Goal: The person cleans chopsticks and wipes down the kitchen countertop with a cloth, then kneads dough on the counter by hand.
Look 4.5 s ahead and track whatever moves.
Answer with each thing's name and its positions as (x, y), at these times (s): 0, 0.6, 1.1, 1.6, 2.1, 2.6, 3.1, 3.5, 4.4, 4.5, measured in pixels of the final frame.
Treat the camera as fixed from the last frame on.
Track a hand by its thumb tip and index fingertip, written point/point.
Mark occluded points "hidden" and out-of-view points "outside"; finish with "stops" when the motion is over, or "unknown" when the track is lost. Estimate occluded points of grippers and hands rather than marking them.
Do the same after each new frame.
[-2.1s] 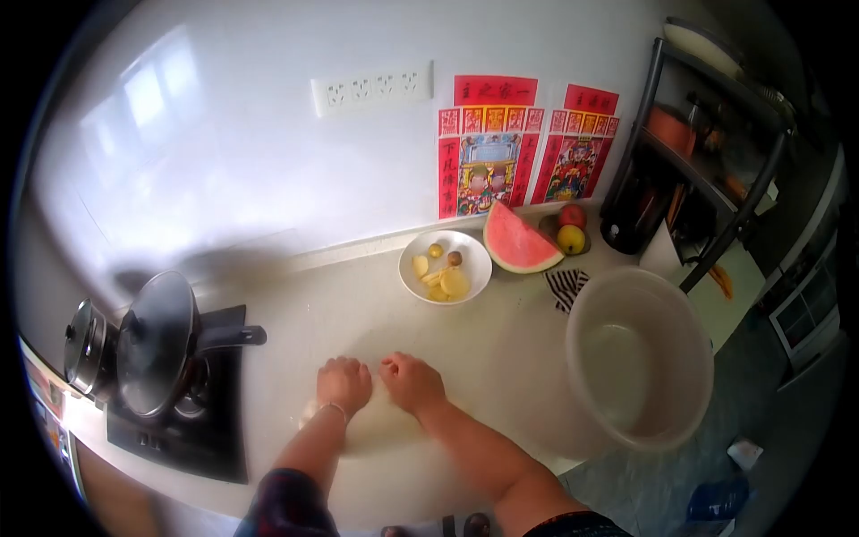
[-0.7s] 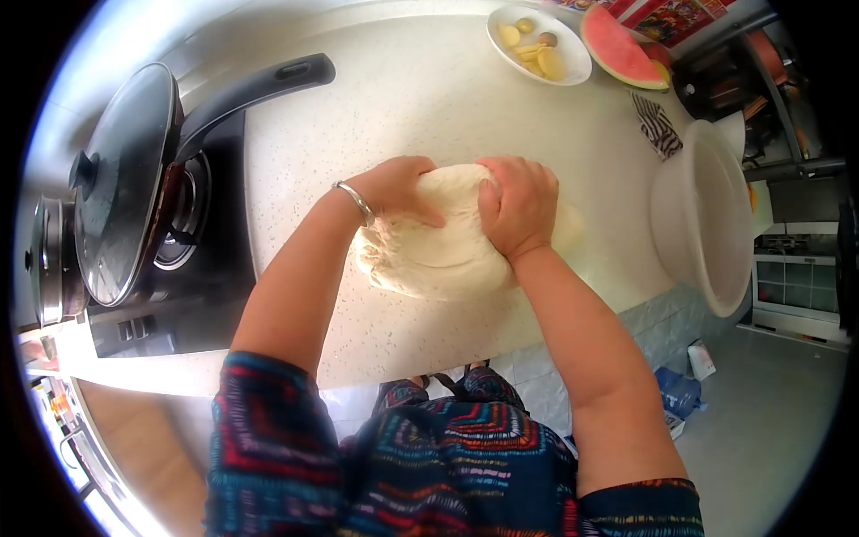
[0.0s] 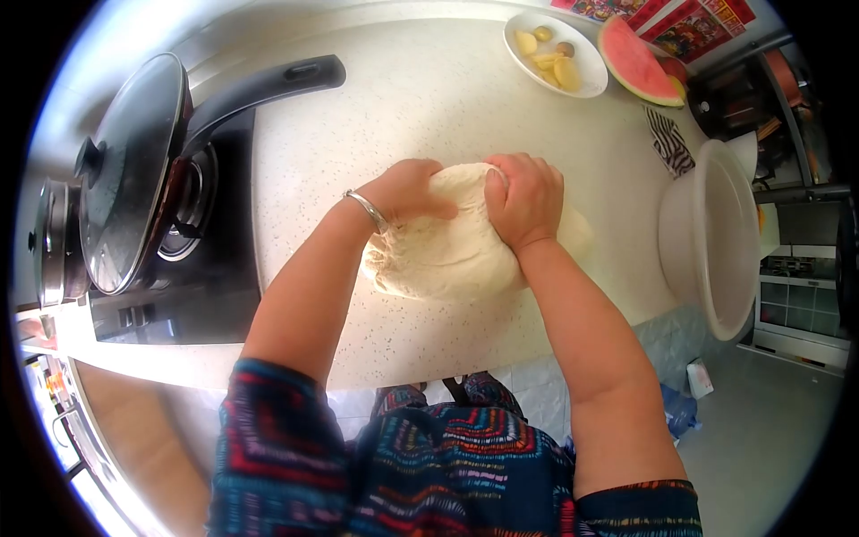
large lump of pale dough: (459, 239) (463, 228) (508, 301) (511, 263) (477, 207) (461, 292) (461, 242) (474, 223) (514, 307) (507, 301)
left hand: (450, 215)/(444, 190) (432, 218)/(439, 184) (506, 260)/(474, 248) (480, 242)/(462, 217) (451, 133)/(432, 146) (443, 315)/(436, 285) (423, 248)/(421, 202) (446, 213)/(423, 191) (509, 325)/(473, 282) (503, 334)/(468, 292)
right hand: (491, 175)/(490, 170) (487, 152)/(489, 152) (539, 284)/(547, 267) (531, 266)/(545, 230) (508, 143)/(511, 137) (484, 268)/(495, 252) (484, 193)/(492, 176) (484, 150)/(488, 157) (530, 343)/(543, 298) (520, 346)/(535, 299)

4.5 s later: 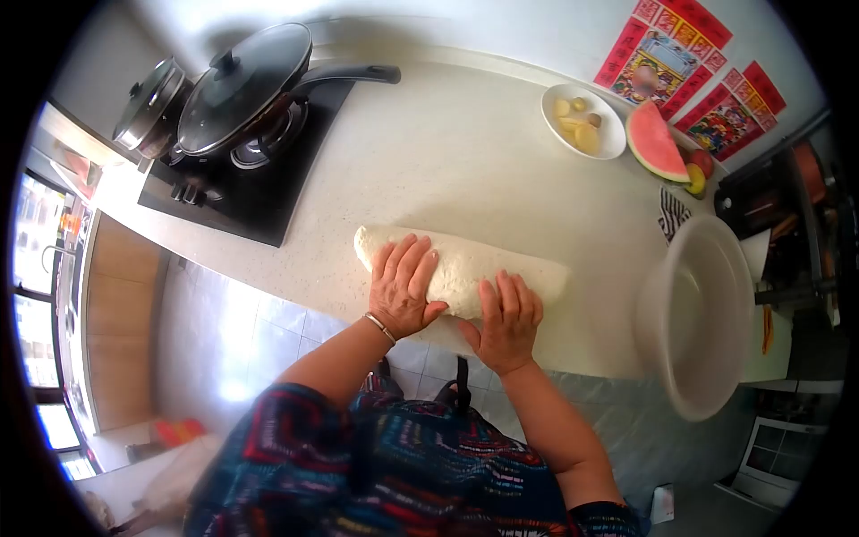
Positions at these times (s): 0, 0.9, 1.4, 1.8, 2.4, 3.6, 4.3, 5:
large lump of pale dough: (460, 273) (448, 239) (446, 244) (450, 239) (440, 302) (453, 258) (451, 254) (448, 229)
left hand: (449, 302)/(432, 252) (433, 210)/(423, 203) (431, 203)/(421, 203) (433, 193)/(427, 189) (405, 286)/(398, 278) (432, 198)/(419, 210) (424, 224)/(423, 217) (444, 166)/(431, 173)
right hand: (459, 319)/(484, 281) (468, 202)/(490, 217) (468, 195)/(488, 184) (477, 182)/(488, 177) (459, 324)/(470, 300) (464, 258)/(473, 241) (475, 252)/(484, 245) (479, 195)/(484, 198)

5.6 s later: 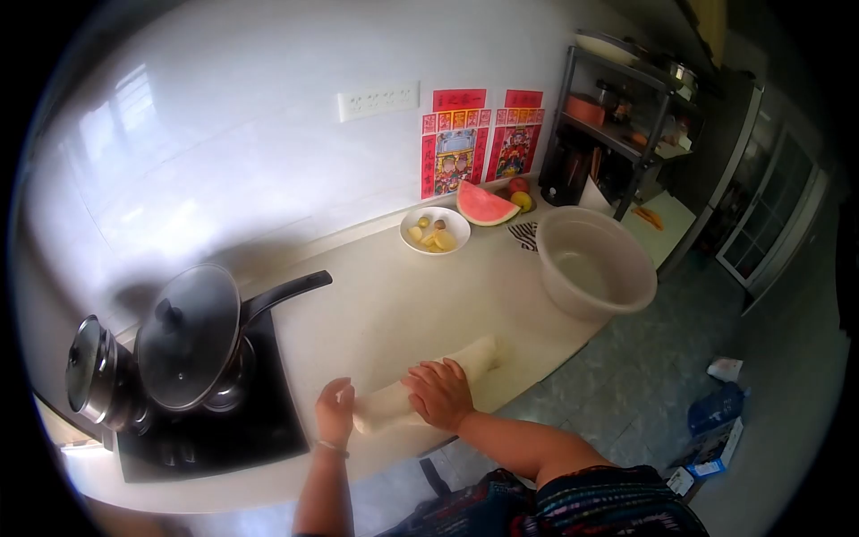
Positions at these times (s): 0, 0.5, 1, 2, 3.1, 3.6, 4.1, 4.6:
large lump of pale dough: (409, 393) (417, 367) (440, 352) (442, 345) (404, 354) (406, 346) (446, 362) (426, 336)
left hand: (345, 390)/(344, 381) (345, 395)/(345, 401) (411, 328)/(397, 328) (442, 318)/(426, 311) (392, 303)/(379, 303) (386, 293)/(380, 303) (444, 344)/(430, 338) (406, 308)/(399, 307)
right hand: (412, 390)/(410, 383) (393, 342)/(391, 341) (427, 300)/(414, 294) (480, 321)/(486, 303) (383, 314)/(388, 314) (391, 300)/(396, 301) (438, 341)/(434, 325) (415, 297)/(416, 292)

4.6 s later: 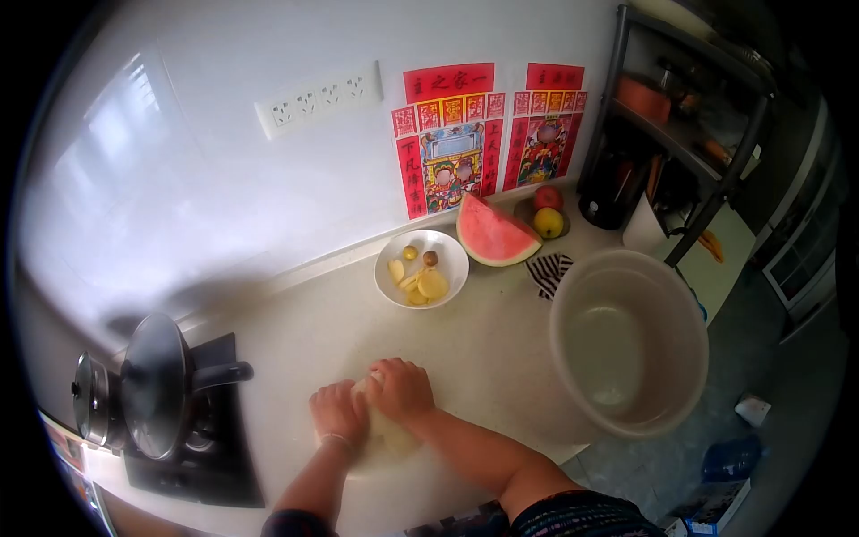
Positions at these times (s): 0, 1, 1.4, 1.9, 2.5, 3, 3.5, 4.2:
large lump of pale dough: (380, 430) (359, 496) (362, 444) (380, 480) (360, 428) (403, 514) (403, 487) (379, 428)
left hand: (357, 394)/(353, 387) (369, 505)/(348, 470) (357, 442)/(341, 414) (357, 458)/(345, 445) (339, 387)/(340, 398) (416, 482)/(404, 478) (414, 471)/(396, 454) (360, 376)/(358, 380)
right hand: (371, 379)/(376, 369) (362, 504)/(358, 487) (367, 438)/(363, 418) (372, 451)/(380, 443) (357, 366)/(365, 351) (397, 490)/(400, 475) (397, 495)/(388, 468) (373, 369)/(379, 370)

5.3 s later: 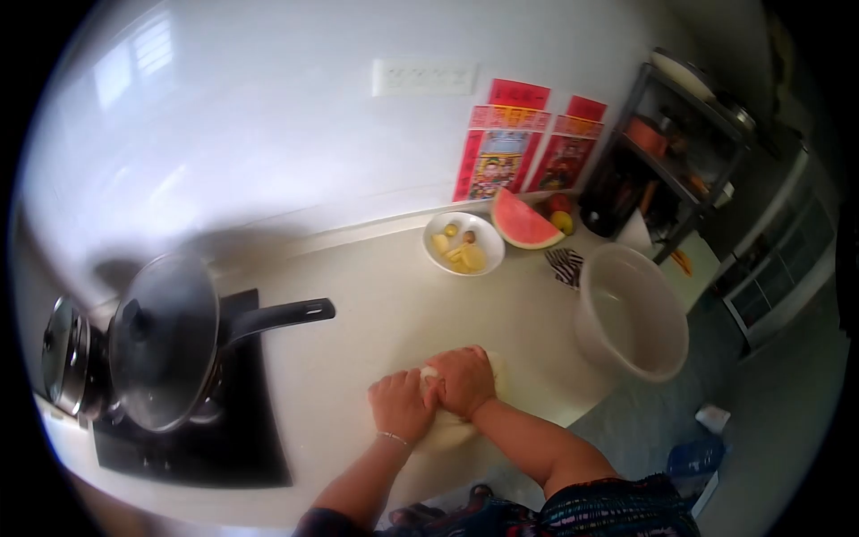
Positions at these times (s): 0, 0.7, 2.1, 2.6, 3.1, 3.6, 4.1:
large lump of pale dough: (443, 409) (446, 410) (425, 365) (434, 435) (423, 404) (419, 363) (454, 402)
left hand: (435, 387)/(420, 375) (442, 366)/(417, 382) (415, 321)/(401, 326) (421, 405)/(407, 395) (411, 402)/(395, 380) (372, 328)/(371, 339) (443, 403)/(416, 386)
right hand: (431, 379)/(430, 366) (438, 366)/(440, 364) (432, 296)/(432, 300) (429, 412)/(430, 397) (425, 387)/(421, 368) (395, 314)/(398, 301) (465, 421)/(466, 386)

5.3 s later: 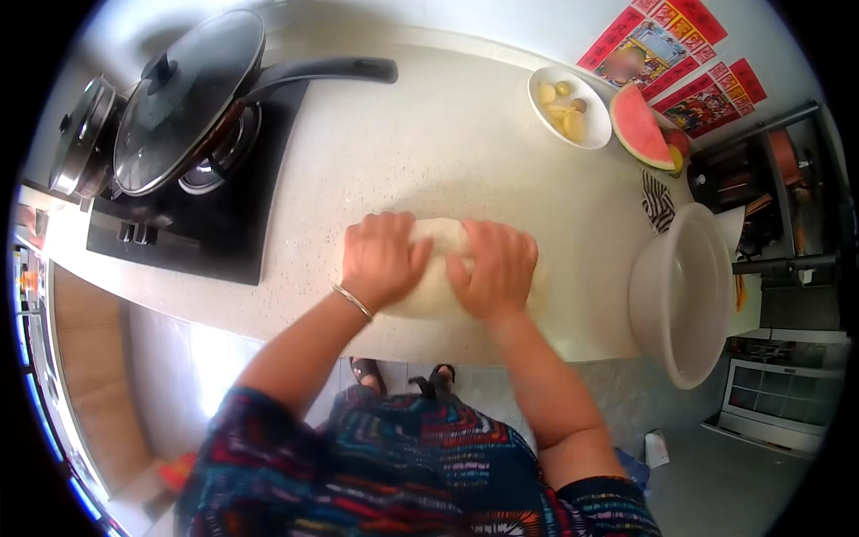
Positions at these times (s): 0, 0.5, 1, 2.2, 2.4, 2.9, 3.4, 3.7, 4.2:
large lump of pale dough: (440, 268) (441, 226) (452, 272) (451, 215) (447, 205) (441, 286) (443, 230) (460, 216) (468, 255)
left hand: (427, 238)/(410, 227) (421, 161)/(405, 170) (442, 212)/(419, 226) (451, 154)/(437, 164) (457, 135)/(437, 146) (457, 302)/(438, 252) (457, 224)/(444, 195) (461, 157)/(448, 154) (452, 170)/(439, 198)
right hand: (450, 255)/(467, 231) (458, 168)/(475, 150) (485, 230)/(490, 238) (467, 143)/(471, 147) (477, 128)/(477, 135) (423, 277)/(433, 265) (433, 208)/(438, 199) (441, 159)/(445, 156) (460, 214)/(468, 224)

